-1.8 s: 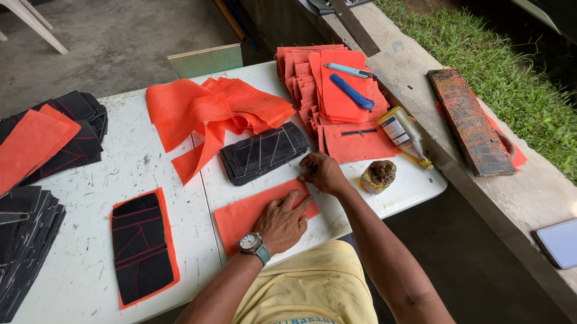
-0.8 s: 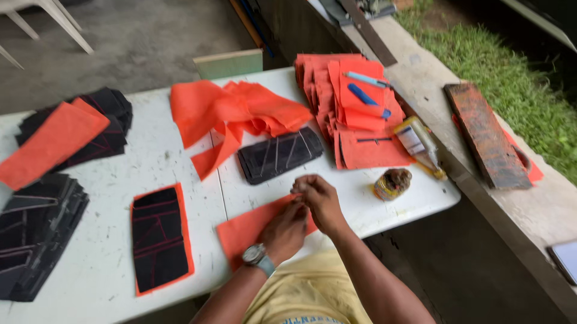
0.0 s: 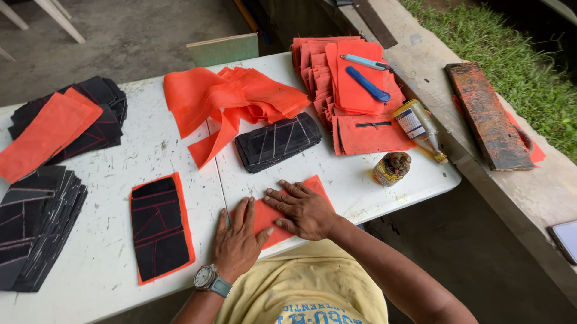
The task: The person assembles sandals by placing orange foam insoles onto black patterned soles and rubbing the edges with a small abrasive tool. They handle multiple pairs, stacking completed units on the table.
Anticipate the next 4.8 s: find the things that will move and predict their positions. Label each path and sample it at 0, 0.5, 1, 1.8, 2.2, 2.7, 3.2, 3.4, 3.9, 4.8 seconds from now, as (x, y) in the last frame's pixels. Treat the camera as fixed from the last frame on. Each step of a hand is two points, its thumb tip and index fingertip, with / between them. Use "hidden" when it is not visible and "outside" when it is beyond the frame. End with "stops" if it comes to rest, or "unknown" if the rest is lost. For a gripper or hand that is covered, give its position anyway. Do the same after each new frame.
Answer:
orange sheet backed with a black patterned sole: (273, 216) (291, 208) (307, 187) (303, 190) (304, 185) (303, 187) (302, 183) (303, 184) (304, 190) (293, 195)
small yellow-labelled jar with crusty brown top: (391, 168) (391, 168) (394, 165) (324, 175) (285, 225) (352, 161) (343, 146) (329, 166) (299, 219) (332, 155)
left hand: (271, 230)/(250, 198) (288, 235)/(261, 189) (296, 203)/(300, 182) (278, 214)/(292, 187) (276, 210)/(293, 186) (271, 213)/(292, 185) (273, 212)/(293, 184) (275, 211)/(294, 182) (275, 214)/(291, 184) (299, 216)/(304, 192)
right hand: (277, 224)/(266, 196) (314, 201)/(312, 172) (385, 178)/(406, 147) (323, 183)/(320, 157) (301, 224)/(292, 193) (340, 175)/(349, 155) (337, 172)/(343, 143) (326, 188)/(332, 152) (301, 217)/(295, 189) (327, 175)/(340, 141)

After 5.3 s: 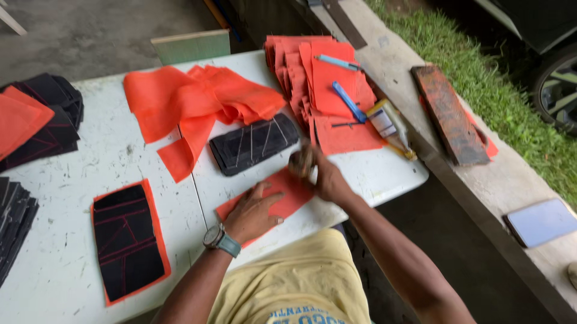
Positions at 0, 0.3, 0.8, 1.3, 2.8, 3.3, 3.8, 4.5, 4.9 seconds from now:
orange sheet backed with a black patterned sole: (270, 203) (268, 201) (269, 200) (278, 220) (272, 197) stops
small yellow-labelled jar with crusty brown top: (303, 165) (314, 182) (321, 187) (341, 200) (288, 192) (290, 200) (294, 167) (309, 157) (314, 161)
left hand: (280, 224)/(281, 196) (281, 222)/(283, 190) (272, 222)/(291, 202) (260, 228)/(273, 207) (255, 215)/(270, 178) (255, 214)/(270, 177) (255, 214)/(272, 179) (255, 215)/(275, 179) (256, 201)/(279, 182)
right hand: (305, 179)/(307, 148) (317, 197)/(320, 160) (320, 204)/(323, 164) (338, 218)/(353, 174) (293, 211)/(298, 174) (286, 224)/(285, 188) (287, 195)/(289, 166) (300, 178)/(305, 145) (309, 183)/(316, 148)

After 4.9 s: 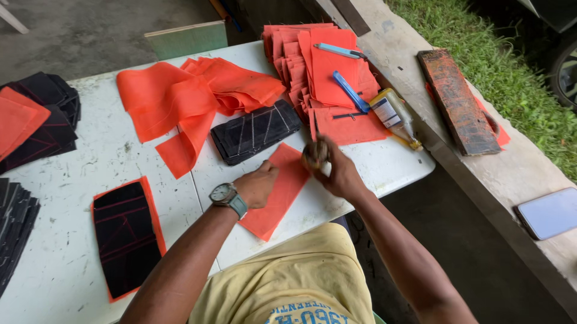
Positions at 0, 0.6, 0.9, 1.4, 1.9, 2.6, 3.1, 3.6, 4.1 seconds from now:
orange sheet backed with a black patterned sole: (277, 192) (267, 199) (262, 199) (262, 199) (262, 222) (232, 206) (75, 222) (134, 242) (130, 236)
small yellow-labelled jar with crusty brown top: (316, 156) (318, 182) (302, 176) (304, 162) (364, 166) (367, 157) stops
left hand: (258, 197)/(281, 177) (270, 211)/(280, 188) (274, 217)/(279, 195) (272, 217)/(277, 194) (267, 241)/(280, 220) (221, 207)/(214, 187) (111, 224)/(120, 226) (155, 218)/(166, 209) (249, 146)/(251, 139)
right hand: (311, 178)/(318, 142) (320, 193)/(323, 150) (298, 187)/(307, 147) (297, 179)/(309, 139) (355, 181)/(384, 134) (369, 177)/(417, 130) (402, 145)/(404, 130) (312, 202)/(304, 185) (276, 199)/(273, 173)

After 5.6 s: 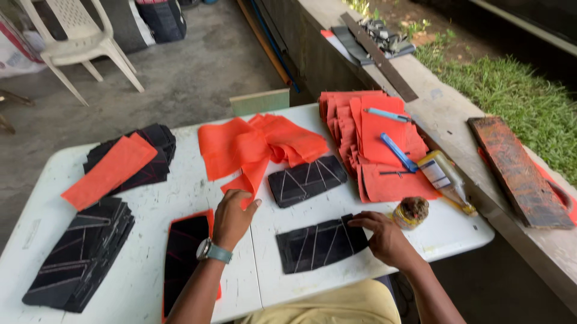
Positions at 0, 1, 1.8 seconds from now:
plain orange rectangular sheet: (244, 186) (297, 202) (323, 222)
left hand: (259, 201)/(248, 195) (266, 233)/(234, 206) (286, 258)/(288, 249)
right hand: (378, 241)/(353, 224) (322, 207)/(316, 196) (378, 229)/(373, 215)

